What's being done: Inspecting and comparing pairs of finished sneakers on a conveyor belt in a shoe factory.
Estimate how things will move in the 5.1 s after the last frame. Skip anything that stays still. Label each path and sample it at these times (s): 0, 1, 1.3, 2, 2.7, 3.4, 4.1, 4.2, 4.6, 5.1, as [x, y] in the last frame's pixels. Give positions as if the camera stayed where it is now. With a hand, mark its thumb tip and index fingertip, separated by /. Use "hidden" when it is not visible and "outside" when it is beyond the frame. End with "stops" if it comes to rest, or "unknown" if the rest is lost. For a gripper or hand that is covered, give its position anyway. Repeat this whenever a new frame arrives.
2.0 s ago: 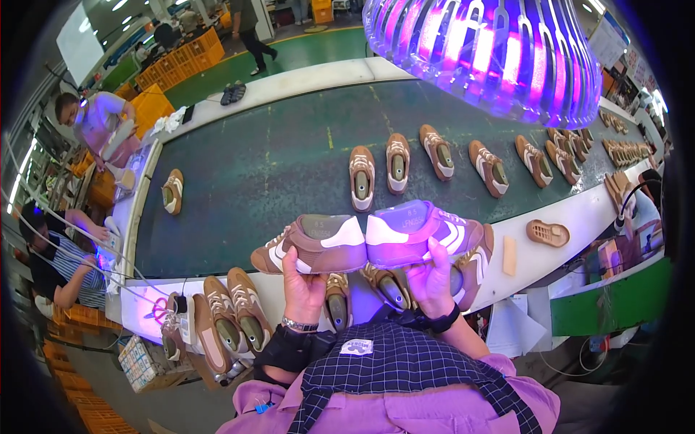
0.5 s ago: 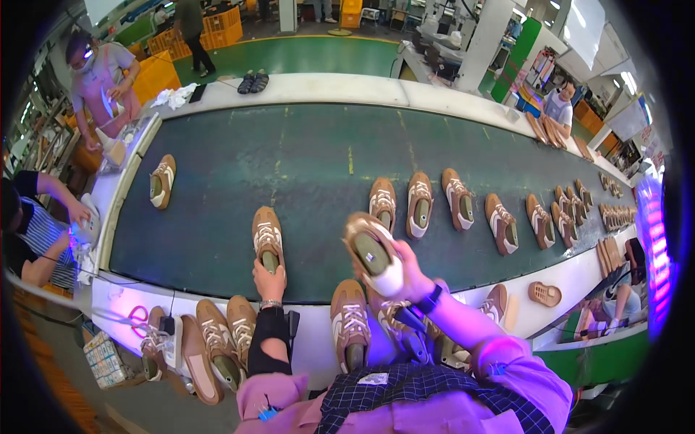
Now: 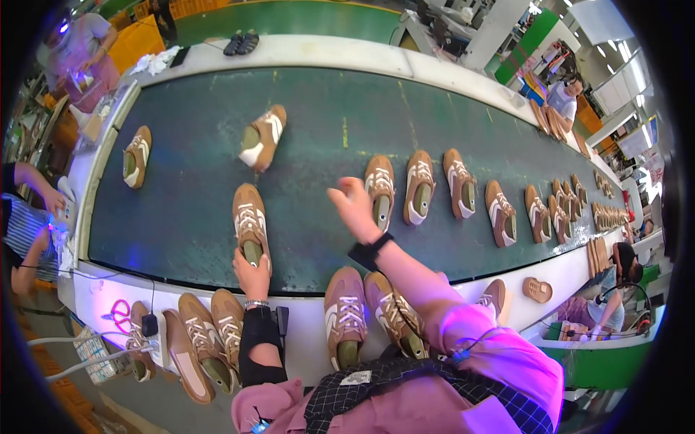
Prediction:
brown sneaker with white stripes: [251, 226] [300, 296] stops
brown sneaker with white stripes: [345, 318] [338, 308] [360, 298] [391, 305] [341, 298] [376, 324] [353, 280] stops
brown sneaker with white stripes: [379, 190] [424, 247] [436, 289] [440, 310] [452, 309] [447, 350] [470, 285] stops
left hand: [264, 257]/[238, 247] [337, 352]/[334, 324] [348, 369]/[357, 324] [381, 343]/[384, 300] [330, 303]/[349, 297] [376, 348]/[386, 321] [352, 301]/[356, 277] [354, 300]/[355, 277] [362, 299]/[358, 278] [367, 299]/[361, 278]
right hand: [332, 191]/[344, 182] [459, 277]/[426, 262] [469, 329]/[450, 303] [477, 365]/[469, 309] [479, 388]/[489, 333] [490, 383]/[460, 338] [507, 296]/[495, 278] [507, 296]/[496, 278] [502, 293]/[489, 278] unknown

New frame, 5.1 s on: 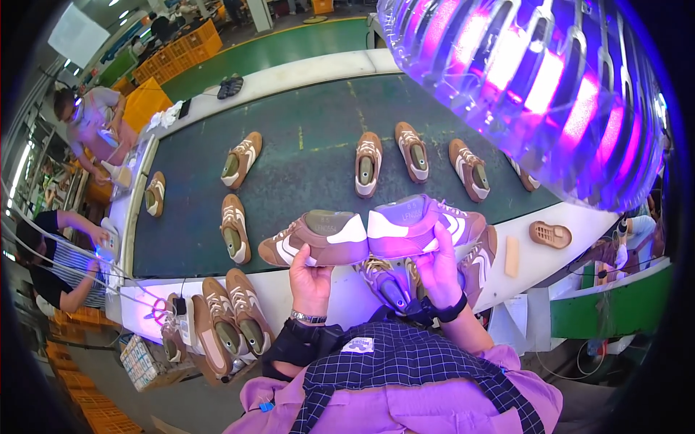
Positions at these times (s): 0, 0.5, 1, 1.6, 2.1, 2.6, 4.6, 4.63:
brown sneaker with white stripes: [314, 240] [312, 241] [300, 245] [303, 240] [308, 241] [311, 241] [301, 294] [299, 296]
brown sneaker with white stripes: [424, 227] [423, 226] [418, 229] [413, 224] [419, 227] [421, 226] [407, 254] [405, 255]
left hand: [306, 246]/[306, 234] [305, 246]/[306, 235] [298, 252]/[296, 238] [295, 247]/[297, 236] [300, 247]/[302, 236] [303, 247]/[304, 236] [293, 295]/[299, 284] [290, 301]/[296, 291]

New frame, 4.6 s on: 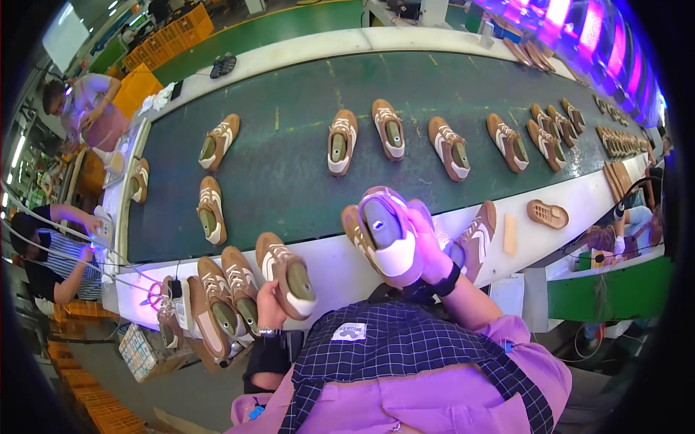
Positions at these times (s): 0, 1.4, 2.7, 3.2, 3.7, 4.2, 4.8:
brown sneaker with white stripes: [286, 275] [293, 259] stops
brown sneaker with white stripes: [390, 234] [359, 250] [358, 269] [358, 265] [358, 266] [392, 207] [452, 229]
brown sneaker with white stripes: [241, 289] [241, 289] [255, 279] [266, 264] [265, 264] [297, 234] [369, 224]
left hand: [276, 280]/[283, 269] [371, 279]/[356, 236] [244, 280]/[251, 283] [260, 264]/[265, 259] [255, 263]/[268, 257] [273, 225]/[326, 225] [334, 187]/[376, 195]
right hand: [405, 206]/[378, 202] [387, 233]/[363, 242] [377, 247]/[356, 272] [378, 242]/[358, 268] [375, 249]/[354, 263] [436, 208]/[373, 225] [481, 244]/[438, 226]

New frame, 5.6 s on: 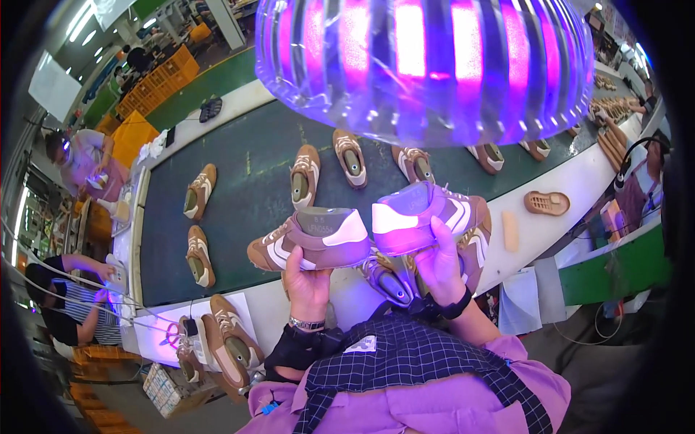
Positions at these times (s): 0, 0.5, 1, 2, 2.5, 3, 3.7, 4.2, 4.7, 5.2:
brown sneaker with white stripes: [426, 219] [428, 220] [429, 222] [389, 234] [304, 205] [243, 162] stops
brown sneaker with white stripes: [309, 241] [315, 238] [315, 239] [267, 254] [237, 253] [230, 251] stops
brown sneaker with white stripes: [235, 332] [235, 332] [235, 332] [235, 332] [235, 332] [235, 332] [235, 332] [245, 330] [266, 308] [304, 264]
brown sneaker with white stripes: [304, 176] [304, 176] [304, 176] [304, 176] [304, 176] [304, 176] [343, 200] [394, 221] [397, 237] [409, 233]
left hand: [296, 248]/[301, 232] [303, 246]/[308, 230] [306, 245]/[309, 230] [248, 256]/[262, 238] [254, 256]/[238, 260] [278, 217]/[259, 207] [295, 237]/[298, 213] [238, 339]/[239, 341] [259, 303]/[254, 297] [274, 262]/[307, 244]
right hand: [437, 219]/[422, 210] [436, 221]/[423, 213] [434, 225]/[421, 217] [397, 231]/[379, 222] [298, 191]/[283, 196] [293, 209]/[292, 210] [345, 194]/[317, 210] [407, 222]/[367, 237] [428, 231]/[374, 257] [418, 233]/[384, 268]

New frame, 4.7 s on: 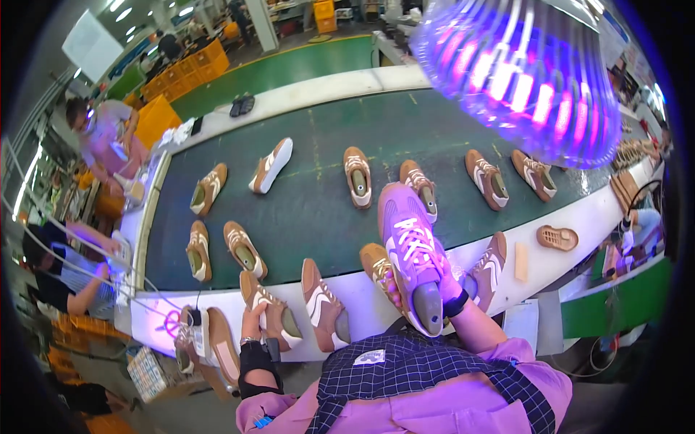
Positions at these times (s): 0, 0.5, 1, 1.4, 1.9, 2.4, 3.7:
brown sneaker with white stripes: [269, 310] [320, 270] [387, 301] [404, 311] [355, 239] [348, 244] [353, 244]
brown sneaker with white stripes: [412, 256] [424, 254] [466, 300] [466, 294] [457, 231] [454, 241] [454, 243]
left hand: [264, 304]/[259, 298] [294, 264]/[326, 252] [357, 227]/[388, 223] [368, 216]/[391, 204] [330, 242]/[338, 224] [327, 247]/[333, 234] [333, 247]/[341, 237]
right hand: [443, 252]/[390, 271] [435, 253]/[399, 282] [486, 271]/[447, 277] [498, 275]/[465, 268] [476, 232]/[456, 220] [464, 243]/[448, 233] [462, 245]/[447, 237]

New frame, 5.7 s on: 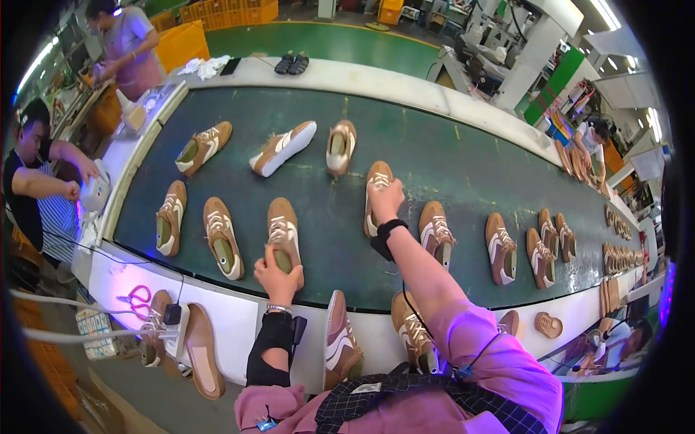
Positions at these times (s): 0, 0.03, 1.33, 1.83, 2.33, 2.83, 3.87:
brown sneaker with white stripes: [379, 197] [380, 196] [568, 368] [572, 360] [540, 381] [537, 398] [579, 416]
brown sneaker with white stripes: [437, 233] [437, 233] [413, 232] [422, 240] [403, 329] [422, 345] [424, 341]
left hand: [294, 268]/[266, 249] [297, 267]/[274, 246] [430, 256]/[415, 240] [414, 250]/[413, 244] [376, 381]/[390, 331] [388, 396]/[399, 342] [417, 363]/[421, 328]
right hand: [368, 185]/[384, 183] [370, 189]/[388, 187] [511, 376]/[507, 351] [515, 368]/[511, 343] [497, 364]/[480, 328] [493, 373]/[480, 333] [514, 383]/[517, 341]

